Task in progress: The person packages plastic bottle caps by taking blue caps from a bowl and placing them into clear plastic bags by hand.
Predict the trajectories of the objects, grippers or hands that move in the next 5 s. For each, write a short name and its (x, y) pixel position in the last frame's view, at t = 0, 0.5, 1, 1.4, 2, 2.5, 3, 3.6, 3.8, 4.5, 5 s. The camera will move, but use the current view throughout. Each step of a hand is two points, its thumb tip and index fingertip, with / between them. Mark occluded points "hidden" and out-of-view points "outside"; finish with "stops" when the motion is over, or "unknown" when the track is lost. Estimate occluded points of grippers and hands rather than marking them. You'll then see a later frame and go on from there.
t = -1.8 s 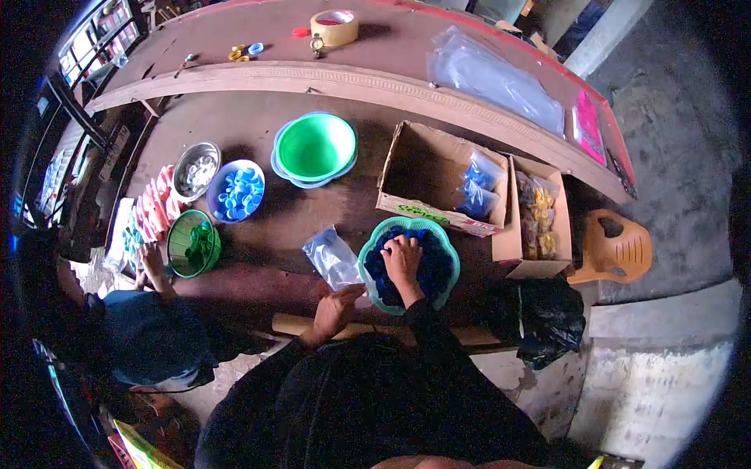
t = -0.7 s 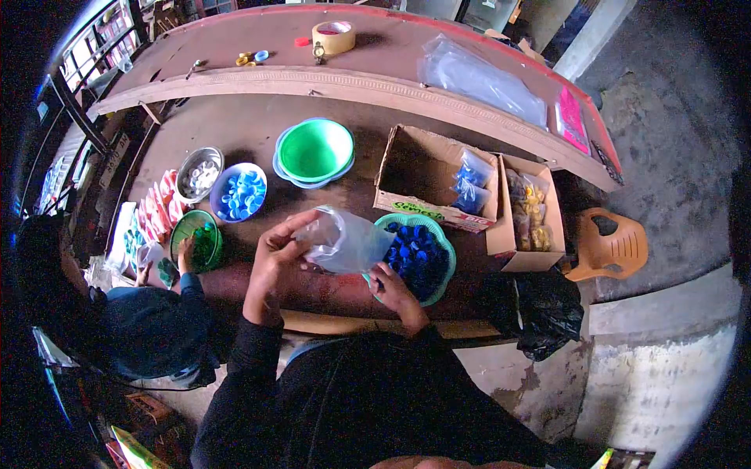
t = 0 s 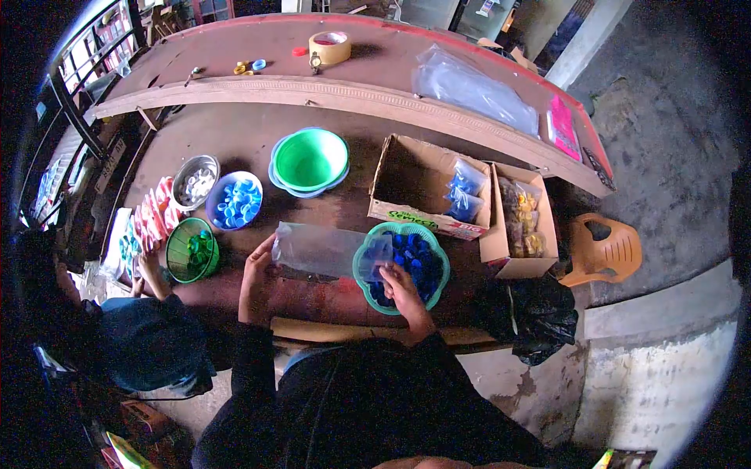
clear plastic bag: (331, 252) (300, 256) (305, 278) (307, 276) (330, 277) (349, 290) (390, 301) (405, 308) (405, 307) (398, 296) (368, 294)
handful of dark blue bottle caps: (383, 269) (384, 272) (386, 283) (383, 289) hidden hidden hidden hidden hidden hidden hidden
left hand: (270, 250)/(276, 235) (301, 260)/(307, 237) (341, 296)/(349, 279) (346, 297)/(355, 276) (301, 281)/(297, 274) (330, 270)/(350, 281) (346, 285)/(352, 278) (362, 294)/(365, 285) (369, 298)/(371, 285) (353, 283)/(358, 276) (339, 284)/(331, 268)
right hand: (381, 270)/(378, 265) (388, 273)/(381, 259) (387, 288)/(384, 274) (380, 292)/(377, 278) (364, 278)/(363, 274) (372, 281)/(366, 275) (437, 303)/(433, 296) (454, 308)/(450, 303) (454, 308)/(449, 302) (447, 299)/(444, 294) (396, 289)/(396, 286)

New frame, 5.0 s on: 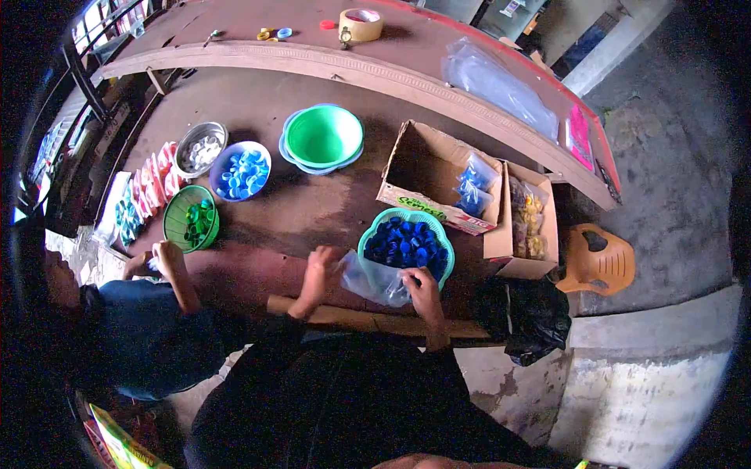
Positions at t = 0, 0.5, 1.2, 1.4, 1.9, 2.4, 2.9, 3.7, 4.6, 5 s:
clear plastic bag: (374, 279) (364, 282) (382, 278) (358, 268) (340, 268) (364, 283) (367, 291) (337, 279) (325, 261) (327, 250)
handful of dark blue bottle caps: hidden hidden (425, 299) (417, 297) (411, 290) (396, 294) (418, 299) (433, 290) (400, 269) (396, 258)
left hand: (345, 266)/(338, 249) (405, 314)/(406, 286) (369, 288)/(376, 280) (343, 269)/(354, 252) (320, 269)/(336, 251) (331, 287)/(341, 260) (298, 285)/(302, 275) (326, 268)/(325, 245) (349, 272)/(356, 250) (315, 255)/(325, 231)
right hand: (403, 276)/(403, 273) (414, 294)/(417, 288) (420, 303)/(424, 288) (412, 301)/(415, 285) (403, 296)/(408, 280) (404, 288)/(385, 282) (425, 284)/(418, 289) (432, 279)/(426, 276) (391, 274)/(400, 255) (388, 260)/(392, 247)

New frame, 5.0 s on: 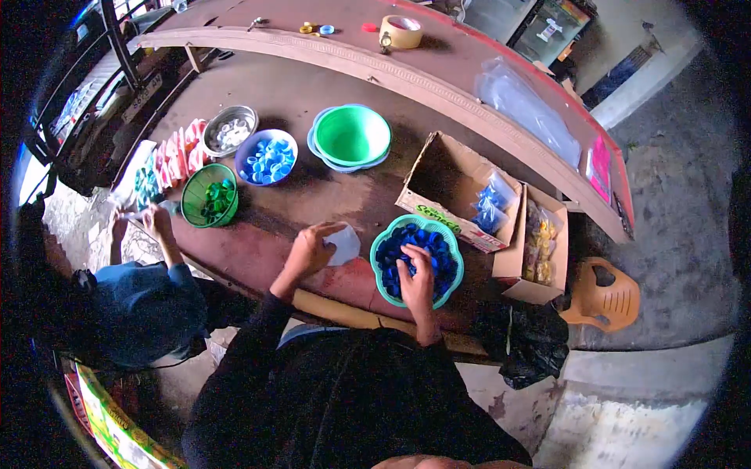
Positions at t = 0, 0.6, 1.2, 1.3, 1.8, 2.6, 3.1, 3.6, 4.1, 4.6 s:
clear plastic bag: (341, 244) (328, 231) (350, 261) (354, 264) (391, 277) (478, 267) (483, 285) (489, 285) (471, 267) (450, 253)
handful of dark blue bottle caps: (407, 261) (407, 279) (402, 280) (402, 281) (415, 294) (474, 298) (512, 300) (513, 299) (496, 286) (474, 276)
left hand: (329, 247)/(342, 226) (316, 227)/(334, 213) (336, 253)/(351, 234) (343, 255)/(354, 235) (389, 264)/(380, 245) (399, 278)/(404, 267) (450, 310)/(451, 301) (451, 304)/(455, 298) (437, 290)/(434, 278) (408, 269)/(409, 262)
right hand: (400, 263)/(405, 250) (401, 284)/(408, 270) (394, 285)/(398, 270) (400, 284)/(400, 272) (418, 290)/(410, 284) (473, 286)/(461, 280) (520, 290)/(513, 278) (518, 289)/(515, 283) (500, 276)/(498, 269) (478, 267)/(475, 257)

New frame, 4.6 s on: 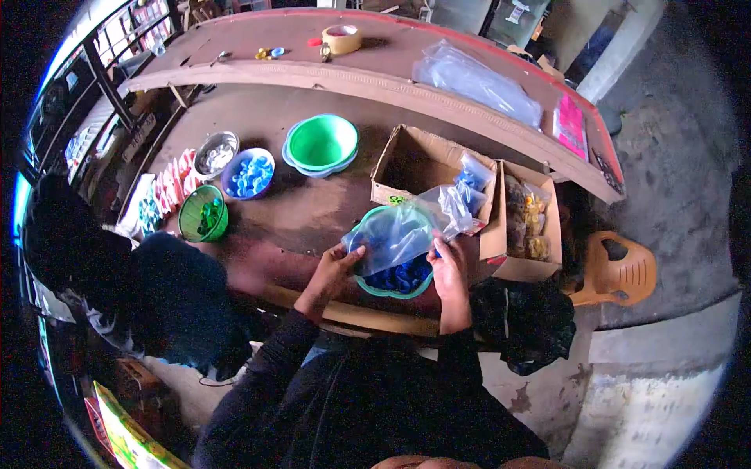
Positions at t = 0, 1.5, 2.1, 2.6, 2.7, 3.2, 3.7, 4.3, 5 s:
clear plastic bag: (405, 230) (357, 239) (337, 238) (339, 247) (340, 250) (335, 262) (347, 269) (358, 281) (375, 280)
handful of dark blue bottle caps: (435, 251) (379, 261) (383, 247) (361, 225) (357, 227) (347, 249) hidden hidden hidden
left hand: (363, 249)/(367, 244) (340, 230)/(338, 206) (322, 219)/(329, 211) (327, 236)/(339, 221) (330, 239)/(342, 223) (335, 253)/(344, 235) (333, 276)/(340, 255) (347, 289)/(350, 267) (368, 286)/(367, 266)
right hand: (438, 241)/(434, 232) (378, 255)/(375, 251) (383, 255)/(382, 232) (360, 234)/(363, 218) (352, 237)/(355, 220) (351, 256)/(342, 239) (374, 256)/(370, 246) (399, 283)/(399, 275) (402, 275)/(401, 262)

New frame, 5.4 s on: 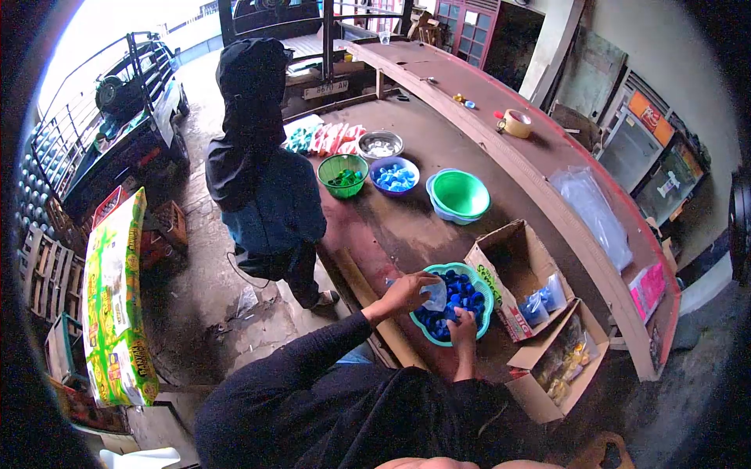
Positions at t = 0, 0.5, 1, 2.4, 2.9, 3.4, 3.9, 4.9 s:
clear plastic bag: (433, 294) (433, 287) (428, 288) (425, 273) (425, 266) (436, 272) (435, 253) (473, 271)
left hand: (427, 294)/(438, 280) (431, 284)/(437, 273) (423, 287)/(432, 276) (421, 267)/(433, 258) (416, 267)/(433, 252) (427, 269)/(445, 260) (441, 240)/(453, 238) (436, 283)/(454, 279)
right hand: (449, 318)/(457, 307) (473, 312)/(476, 305) (464, 316)/(465, 316) (435, 320)/(444, 310) (447, 305)/(453, 303) (470, 298)/(470, 291) (455, 309)/(454, 301) (440, 321)/(446, 305)

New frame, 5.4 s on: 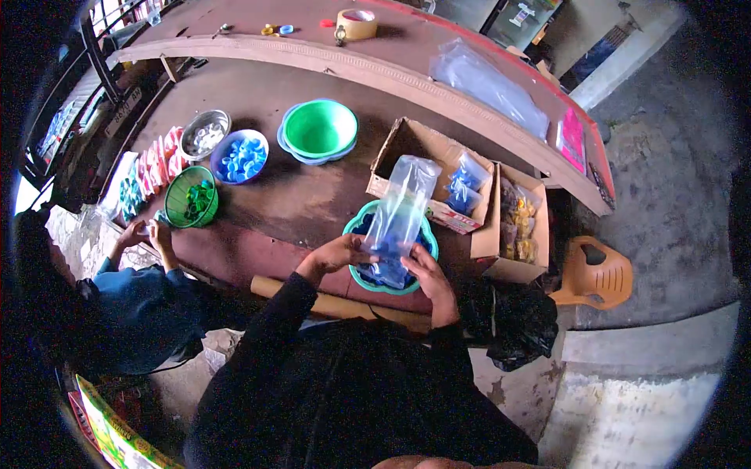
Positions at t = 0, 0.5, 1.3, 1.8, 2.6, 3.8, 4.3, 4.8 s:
clear plastic bag: (399, 217) (392, 239) (362, 250) (345, 245) (344, 229) (365, 231) (355, 226) (343, 220)
handful of dark blue bottle caps: (387, 260) (384, 259) (332, 273) (320, 259) (314, 238) (320, 236) (317, 243) (308, 236)
left hand: (377, 263)/(385, 251) (373, 254)/(382, 244) (324, 255)/(332, 259) (309, 241)/(317, 242) (309, 228)/(315, 230) (323, 240)/(327, 223) (316, 234)/(325, 231) (311, 228)/(326, 222)
right hand: (403, 259)/(399, 250) (399, 265)/(399, 242) (394, 220)/(392, 223) (384, 229)/(383, 223) (387, 221)/(387, 218) (423, 222)/(424, 220) (401, 204)/(404, 203) (376, 195)/(376, 190)

